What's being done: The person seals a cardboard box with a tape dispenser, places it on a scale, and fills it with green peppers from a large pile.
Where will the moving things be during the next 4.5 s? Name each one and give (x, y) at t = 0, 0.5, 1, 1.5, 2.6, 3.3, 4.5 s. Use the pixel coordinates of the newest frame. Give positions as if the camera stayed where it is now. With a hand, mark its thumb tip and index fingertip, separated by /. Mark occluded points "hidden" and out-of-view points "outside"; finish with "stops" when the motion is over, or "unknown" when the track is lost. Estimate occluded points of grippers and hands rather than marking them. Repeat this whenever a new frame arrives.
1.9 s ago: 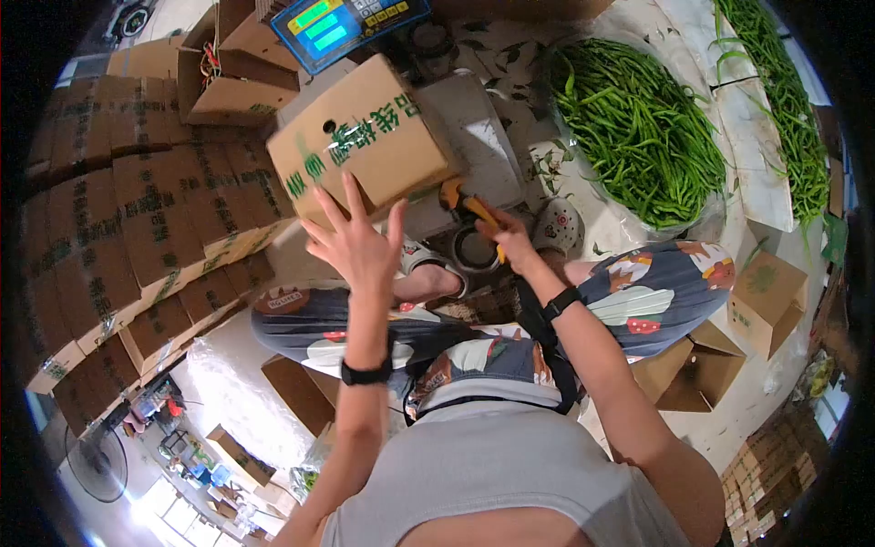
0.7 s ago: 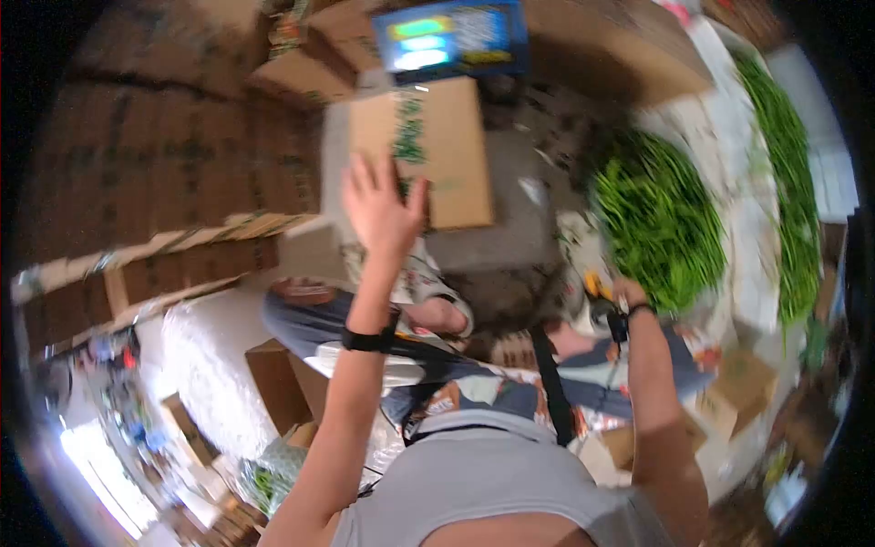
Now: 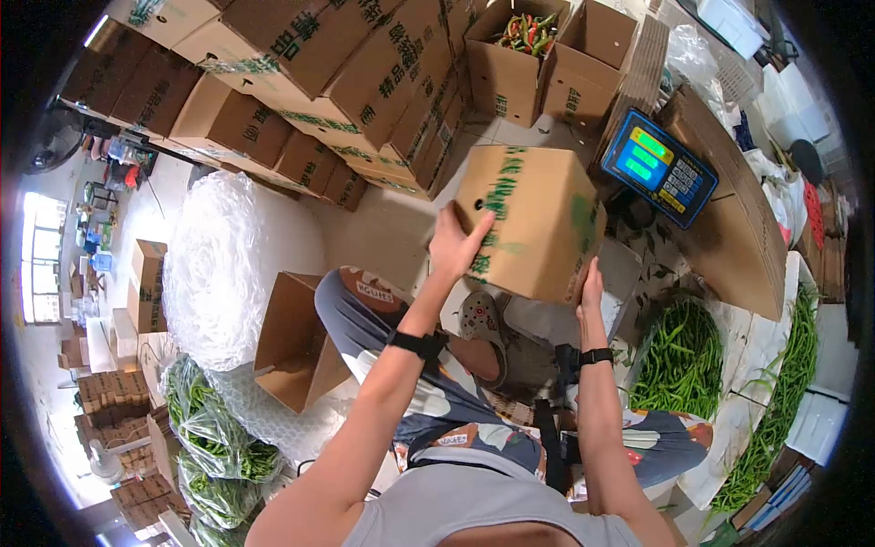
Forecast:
sealed cardboard box with green print: (530, 222) (491, 171) (484, 153) (484, 155) (484, 155) (480, 140) (480, 140)
foldable cardboard box: hidden hidden hidden (613, 94) (613, 98) (554, 136) (655, 320)
left hand: (490, 217)/(449, 202) (459, 200)/(485, 201) (478, 184)/(481, 186) (477, 188)/(479, 190) (476, 186)/(479, 192) (531, 150)/(521, 143) (602, 271)/(580, 253)
right hand: (596, 261)/(578, 265) (506, 201)/(524, 177) (586, 104)/(587, 90) (608, 93)/(623, 79) (616, 105)/(618, 101) (594, 116)/(581, 59) (660, 374)/(681, 348)

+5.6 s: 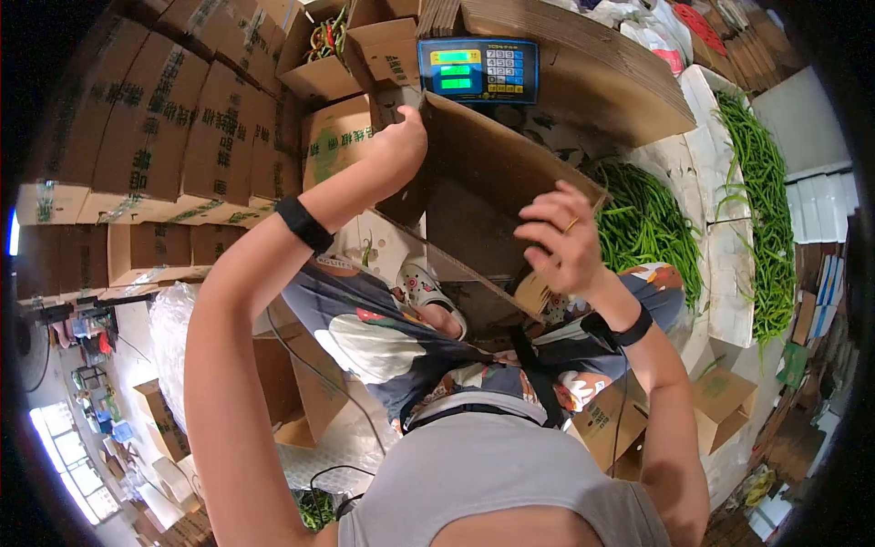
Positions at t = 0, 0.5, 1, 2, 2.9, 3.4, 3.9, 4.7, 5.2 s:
yellow tape dispenser: (596, 329) (596, 329) (596, 329) (596, 329) (653, 325) (499, 197) (495, 192) (495, 197) (591, 278)
foldable cardboard box: (485, 205) (486, 197) (494, 206) (519, 211) (510, 211) (492, 210) stops
left hand: (405, 143)/(398, 117) (403, 139)/(397, 131) (429, 245)/(420, 200) (492, 266)/(509, 201) (487, 262)/(505, 197) (477, 271)/(486, 214) (443, 147)/(444, 155) (453, 130)/(421, 125) (459, 130)/(422, 136)
right hand: (533, 244)/(531, 234) (557, 204)/(572, 145) (483, 210)/(483, 172) (618, 353)/(624, 352) (650, 330)/(666, 311) (528, 225)/(543, 175) (522, 229)/(529, 173) (533, 231)/(518, 189) (617, 304)/(610, 277)

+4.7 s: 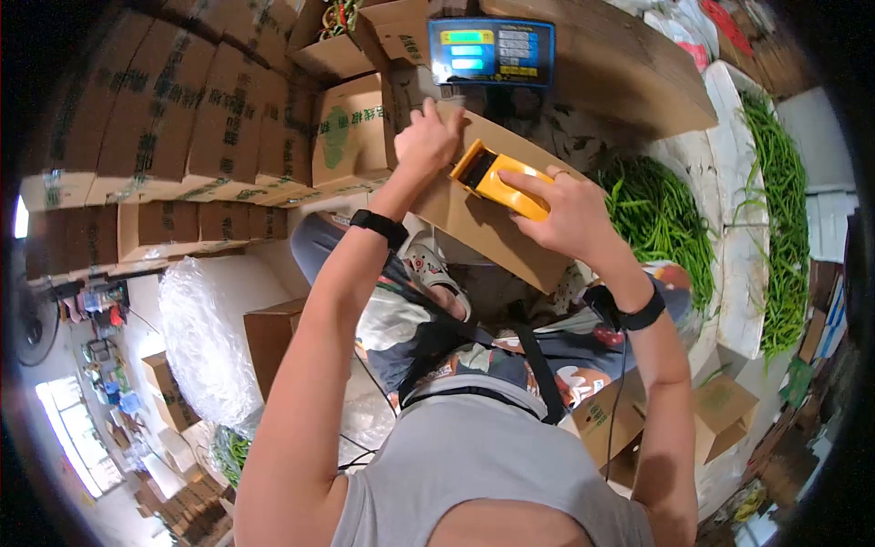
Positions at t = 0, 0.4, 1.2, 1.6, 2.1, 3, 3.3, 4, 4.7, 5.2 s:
yellow tape dispenser: (500, 182) (608, 271) (552, 213) (785, 384) (700, 376) (703, 337) (702, 318) (646, 263) (521, 242) (521, 196)
foldable cardboard box: (499, 202) (499, 198) (452, 175) (788, 337) (700, 401) stops
foldable cardboard box: hidden hidden hidden hidden hidden outside outside (321, 127) (503, 187) (500, 143)
left hand: (459, 111)/(427, 106) (464, 111)/(428, 117) (350, 101)/(365, 108) (476, 71)/(487, 85) (487, 116)/(492, 136) (427, 5)/(423, 10) (420, 15)/(415, 19) (127, 178)/(126, 161) (426, 168)/(417, 161) (419, 158)/(419, 139)
right hand: (533, 219)/(517, 175) (622, 301)/(616, 273) (574, 222)/(558, 217) (777, 411)/(801, 392) (695, 384)/(708, 392) (716, 357)/(705, 349) (713, 340)/(704, 327) (655, 305)/(671, 251) (550, 266)/(553, 235) (551, 217)/(558, 187)

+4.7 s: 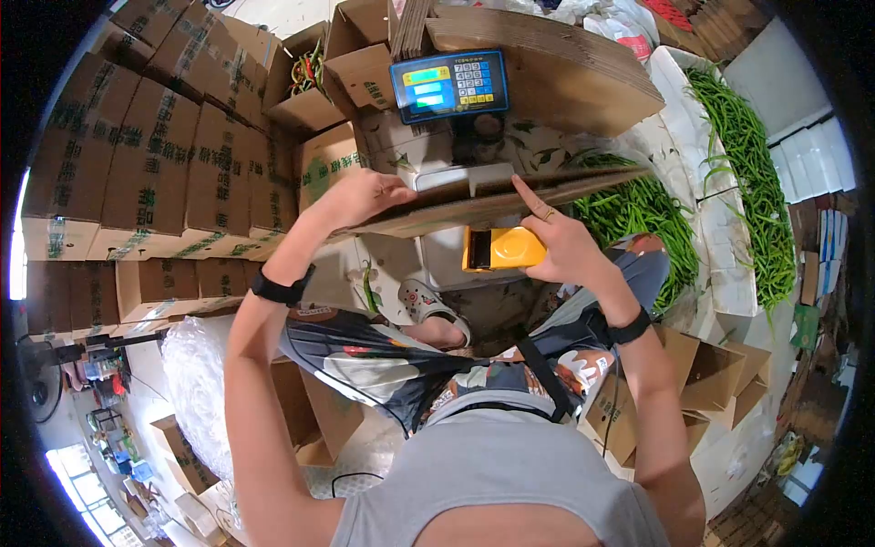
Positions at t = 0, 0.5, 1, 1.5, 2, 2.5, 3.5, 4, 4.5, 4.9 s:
yellow tape dispenser: (503, 249) (497, 209) (475, 221) (525, 307) (493, 110) (468, 160) (458, 185) (465, 182) stops
foldable cardboard box: (479, 202) (491, 172) (459, 147) (486, 190) (455, 181) (443, 197) (453, 207) (463, 207) (462, 205) (471, 212)
left hand: (409, 197)/(399, 193) (400, 191)/(398, 174) (391, 154)/(387, 154) (384, 270)/(400, 246) (422, 217)/(387, 173) (444, 216)/(401, 167) (375, 183)/(377, 187) (390, 189)/(403, 203) (325, 155)/(327, 160) (389, 195)/(391, 203)
right hand: (534, 264)/(530, 235) (525, 220)/(526, 192) (498, 246)/(506, 219) (561, 318)/(562, 271) (513, 134)/(516, 101) (484, 185)/(495, 147) (484, 208)/(463, 175) stops

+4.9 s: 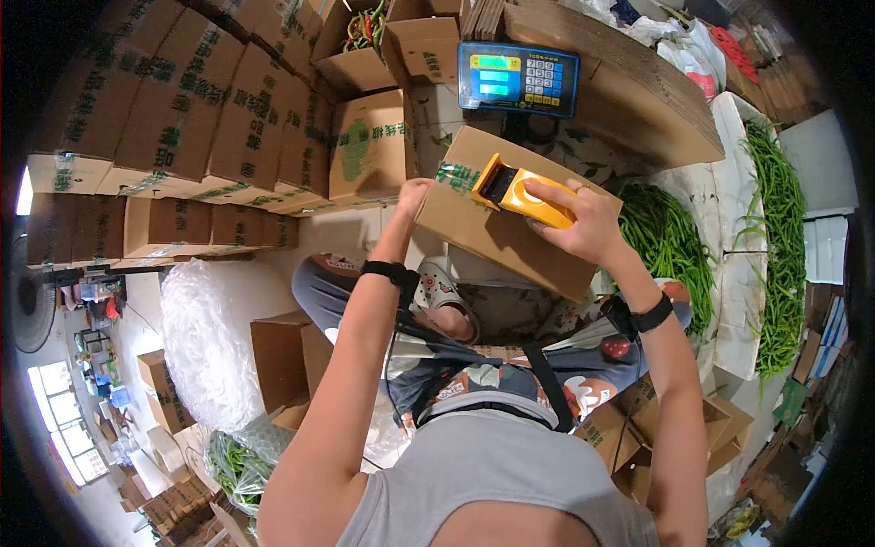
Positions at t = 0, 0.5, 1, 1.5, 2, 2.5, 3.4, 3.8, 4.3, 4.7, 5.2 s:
yellow tape dispenser: (525, 191) (531, 205) (614, 274) (645, 262) (606, 384) hidden hidden hidden hidden (595, 380) (595, 380)
foldable cardboard box: (514, 216) (525, 220) (534, 218) (519, 212) (502, 204) (460, 248) (490, 202) (509, 196) (496, 182) (513, 192) (513, 192)
left hand: (432, 177)/(432, 186) (481, 142)/(446, 146) (482, 138)/(446, 145) (465, 131)/(434, 134) (416, 115)/(406, 126) (367, 160)/(372, 164) (415, 194)/(396, 199) (411, 173)/(407, 174) (424, 159)/(407, 140) (443, 195)/(433, 162) (465, 201)/(463, 180)
right hand: (544, 226)/(533, 186) (575, 243)/(565, 201) (633, 299)/(627, 273) (653, 291)/(668, 266) (589, 396)/(608, 386) (592, 221)/(589, 230) (575, 214)/(583, 202) (562, 250)/(575, 216) (655, 338)/(658, 316) (674, 332)/(692, 329) (678, 298)/(702, 275)

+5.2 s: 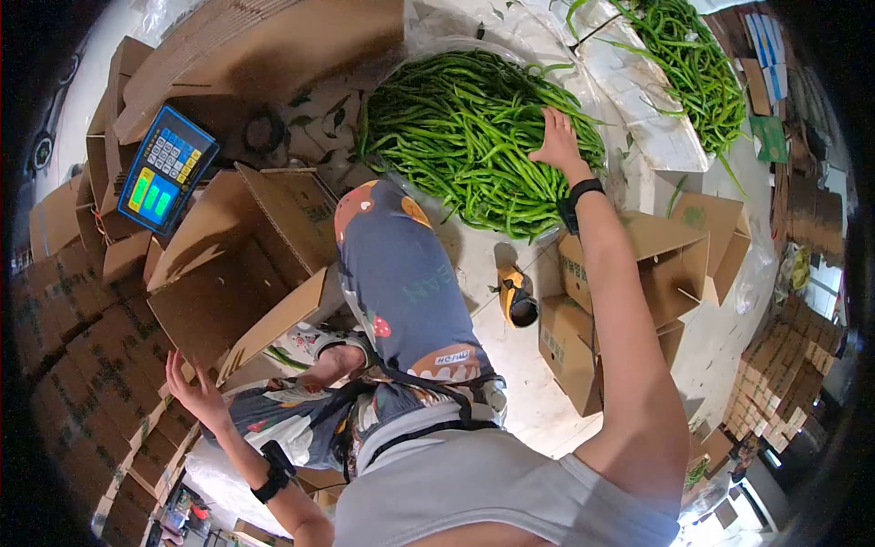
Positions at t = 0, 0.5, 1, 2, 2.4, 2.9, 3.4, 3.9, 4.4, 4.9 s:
bunch of green peppers: (563, 139) (554, 128) (552, 129) (606, 84) (661, 112) (678, 130) (696, 153) (728, 197) (724, 213) (606, 211)
left hand: (193, 360)/(179, 350) (198, 346)/(190, 336) (196, 362)/(190, 352) (186, 376)/(177, 365) (225, 333)/(213, 314) (311, 335)/(308, 314) (519, 194)/(522, 198) (564, 291)/(571, 304) (530, 375)/(521, 349) (597, 467)/(626, 371)
right hand: (534, 155)/(545, 106) (528, 143)/(532, 100) (527, 152)/(533, 111) (580, 124)/(613, 79) (644, 135)/(670, 103) (669, 153)/(685, 128) (691, 200)/(707, 167) (747, 264)/(765, 223) (738, 298)/(758, 254) (573, 425)/(645, 333)

